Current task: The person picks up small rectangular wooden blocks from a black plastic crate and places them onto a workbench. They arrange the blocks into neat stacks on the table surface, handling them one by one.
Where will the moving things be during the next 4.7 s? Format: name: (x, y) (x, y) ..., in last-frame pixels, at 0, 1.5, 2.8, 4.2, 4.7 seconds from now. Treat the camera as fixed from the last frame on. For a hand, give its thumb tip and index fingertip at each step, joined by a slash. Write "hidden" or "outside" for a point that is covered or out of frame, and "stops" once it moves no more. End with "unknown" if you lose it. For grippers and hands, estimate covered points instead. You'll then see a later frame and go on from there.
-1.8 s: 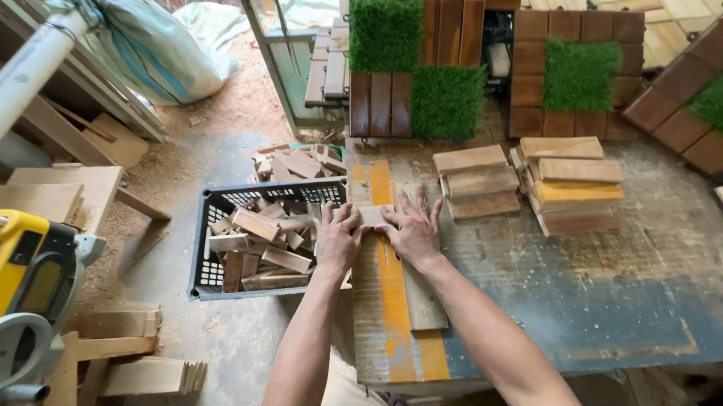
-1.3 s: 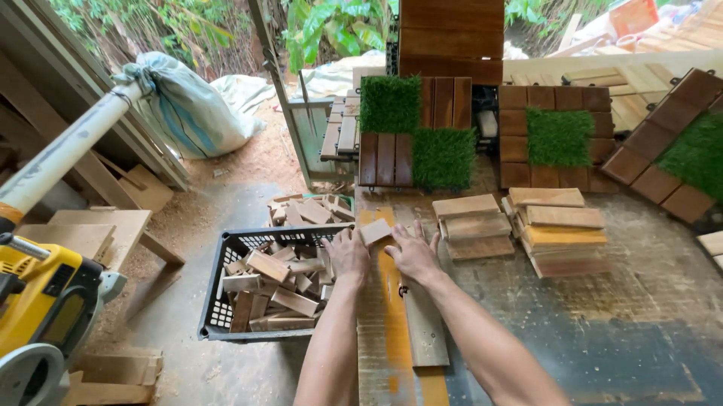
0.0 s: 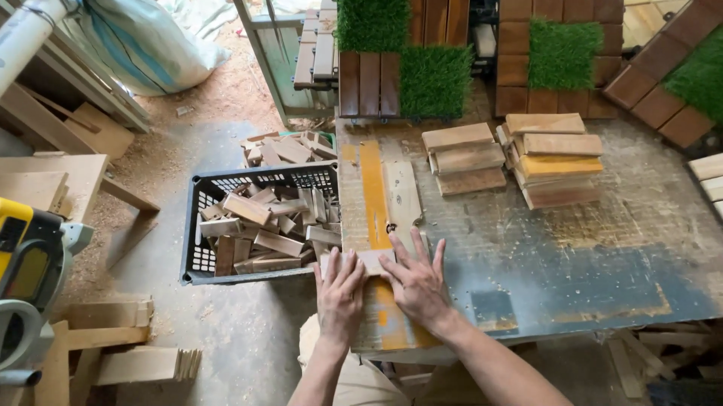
pale pinkish wooden block: (359, 264) (354, 187) (338, 246) (311, 290) (290, 221)
left hand: (365, 278)/(364, 261) (360, 196)/(356, 185) (336, 256)/(343, 238) (291, 290)/(313, 285) (267, 233)/(264, 229)
right hand: (383, 275)/(378, 258) (371, 194)/(366, 183) (351, 264)/(354, 256) (343, 322)/(343, 333) (360, 304)/(354, 299)

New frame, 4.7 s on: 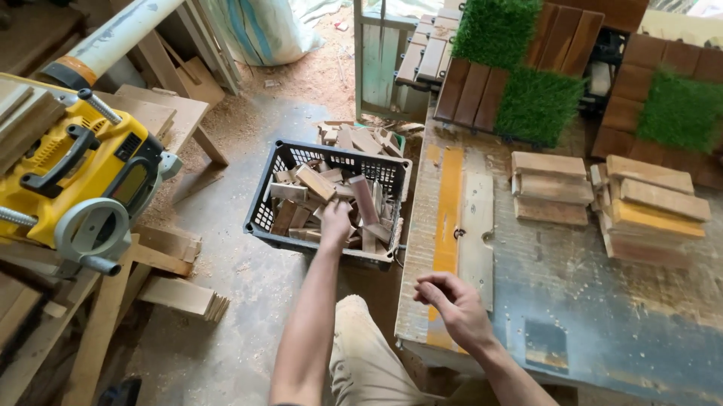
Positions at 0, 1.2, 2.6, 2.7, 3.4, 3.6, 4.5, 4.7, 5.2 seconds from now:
reddish-brown wooden block: (551, 213) (542, 254) (421, 222) (421, 219) (431, 180) (427, 179) (410, 272) (414, 261) (423, 216)
left hand: (343, 204)/(337, 201) (532, 259)/(513, 233) (425, 236)/(410, 223) (426, 232)/(410, 219) (421, 182)/(425, 174) (423, 187)/(416, 171) (403, 278)/(404, 251) (422, 277)/(415, 253) (427, 229)/(421, 213)
right hand: (424, 288)/(417, 282) (555, 277)/(572, 259) (437, 234)/(446, 222) (437, 231)/(446, 218) (451, 185)/(457, 172) (455, 191)/(460, 181) (432, 292)/(433, 270) (433, 280)/(434, 259) (434, 233)/(437, 219)

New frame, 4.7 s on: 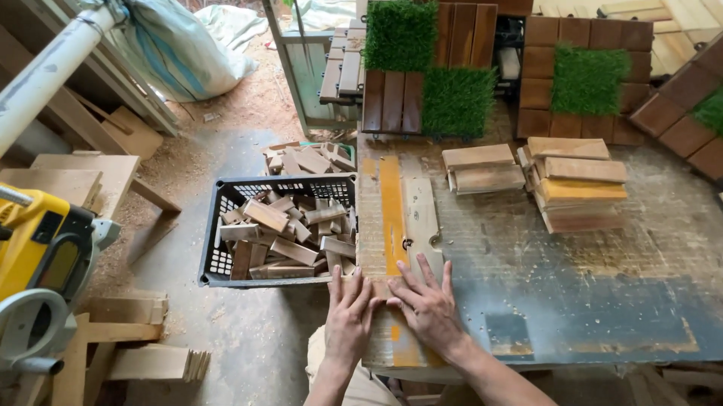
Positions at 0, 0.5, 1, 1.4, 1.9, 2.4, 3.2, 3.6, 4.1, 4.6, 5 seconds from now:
reddish-brown wooden block: (367, 288) (370, 241) (371, 200) (371, 180) (362, 254) (311, 226) hidden hidden hidden (342, 248) (342, 248)
tan wooden block: (488, 178) (488, 178) (488, 178) (488, 178) (488, 178) (488, 178) (488, 178) (484, 181) (444, 224) (380, 290) (376, 294)
left hand: (380, 301)/(368, 277) (377, 250)/(368, 233) (375, 204)/(367, 189) (373, 199)/(360, 184) (336, 250)/(354, 257) (288, 243)/(311, 255) (465, 195)/(443, 181) (477, 192)/(449, 171) (420, 232)/(405, 204) (352, 308)/(358, 286) (383, 310)/(366, 285)
right hand: (390, 302)/(387, 281) (384, 252)/(386, 237) (382, 203)/(380, 191) (400, 207)/(402, 189) (392, 245)/(386, 229) (428, 237)/(429, 233) (502, 199)/(530, 179) (511, 199)/(529, 178) (480, 242)/(488, 211) (400, 313)/(402, 285) (397, 311)/(396, 289)

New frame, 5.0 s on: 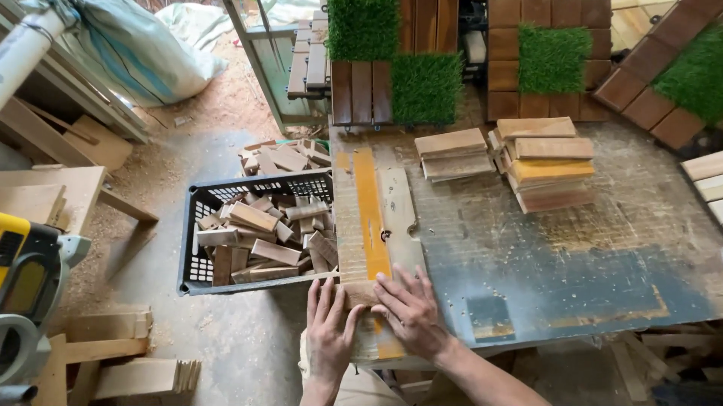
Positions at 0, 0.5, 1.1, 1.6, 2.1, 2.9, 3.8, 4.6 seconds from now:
tan wooden block: (355, 293) (355, 262) (352, 227) (347, 181) (336, 233) (355, 289) (350, 214) (347, 193)
left hand: (362, 308)/(343, 286) (362, 274)/(343, 249) (362, 236)/(341, 218) (353, 195)/(331, 183) (345, 237)/(335, 252) (363, 303)/(347, 277) (358, 225)/(341, 206) (342, 196)/(340, 222)
right hand: (376, 308)/(373, 287) (373, 272)/(369, 252) (366, 236)/(367, 222) (363, 206)/(369, 187) (357, 287)/(362, 251) (384, 302)/(367, 285) (365, 224)/(360, 213) (385, 226)/(383, 204)

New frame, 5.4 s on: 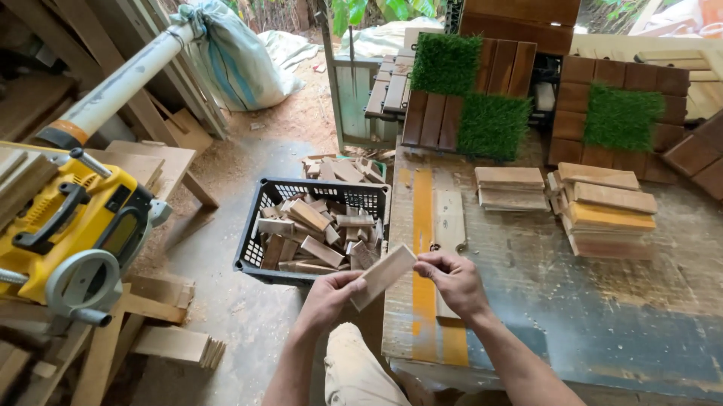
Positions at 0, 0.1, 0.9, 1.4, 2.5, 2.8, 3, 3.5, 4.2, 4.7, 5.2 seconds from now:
tan wooden block: (382, 276) (373, 253) hidden hidden hidden hidden hidden hidden hidden hidden hidden
light beige wooden block: (513, 196) (513, 196) (513, 196) (505, 209) (399, 288) (399, 289) (398, 286) (401, 279) (406, 242) (405, 239) (404, 236)
left hand: (364, 284)/(370, 276) (359, 262)/(361, 257) (459, 222)/(451, 212) (491, 217)/(478, 206) (395, 300)/(366, 265) (386, 298)/(365, 269) (388, 299)/(367, 269) (402, 296)/(395, 271) (408, 253)/(399, 236) (408, 250)/(399, 234) (409, 246)/(399, 230)
right hand: (418, 268)/(417, 259) (418, 260)/(419, 251) (521, 229)/(546, 215) (531, 220)/(541, 217) (420, 307)/(431, 274) (421, 307)/(429, 279) (422, 304)/(423, 285) (417, 295)/(419, 275) (417, 254)/(423, 239) (417, 251)/(421, 236) (416, 248)/(421, 233)

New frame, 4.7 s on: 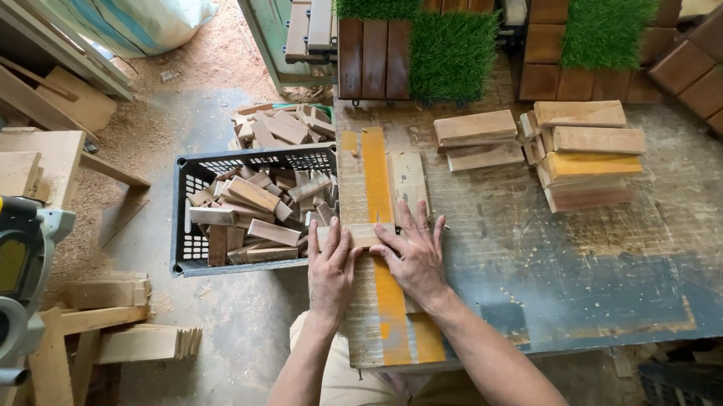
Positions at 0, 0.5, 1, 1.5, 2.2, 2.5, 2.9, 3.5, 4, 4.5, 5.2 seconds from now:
light beige wooden block: (356, 236) (354, 231) (353, 223) (352, 208) (356, 169) (366, 209) (359, 311) (357, 286) (357, 249) (354, 234) (352, 211)
left hand: (361, 248)/(348, 229) (361, 242)/(347, 223) (359, 234)/(345, 215) (358, 220)/(345, 201) (363, 186)/(338, 168) (370, 216)/(365, 223) (346, 306)/(329, 294) (362, 300)/(353, 277) (363, 263)/(352, 245) (361, 246)/(350, 228) (359, 222)/(348, 205)
right hand: (372, 249)/(375, 227) (370, 245)/(374, 223) (367, 237)/(371, 214) (367, 221)/(371, 199) (380, 196)/(379, 172) (400, 263)/(398, 233) (374, 337)/(370, 296) (379, 305)/(378, 275) (374, 264)/(375, 242) (374, 247)/(374, 224) (371, 223)/(371, 202)

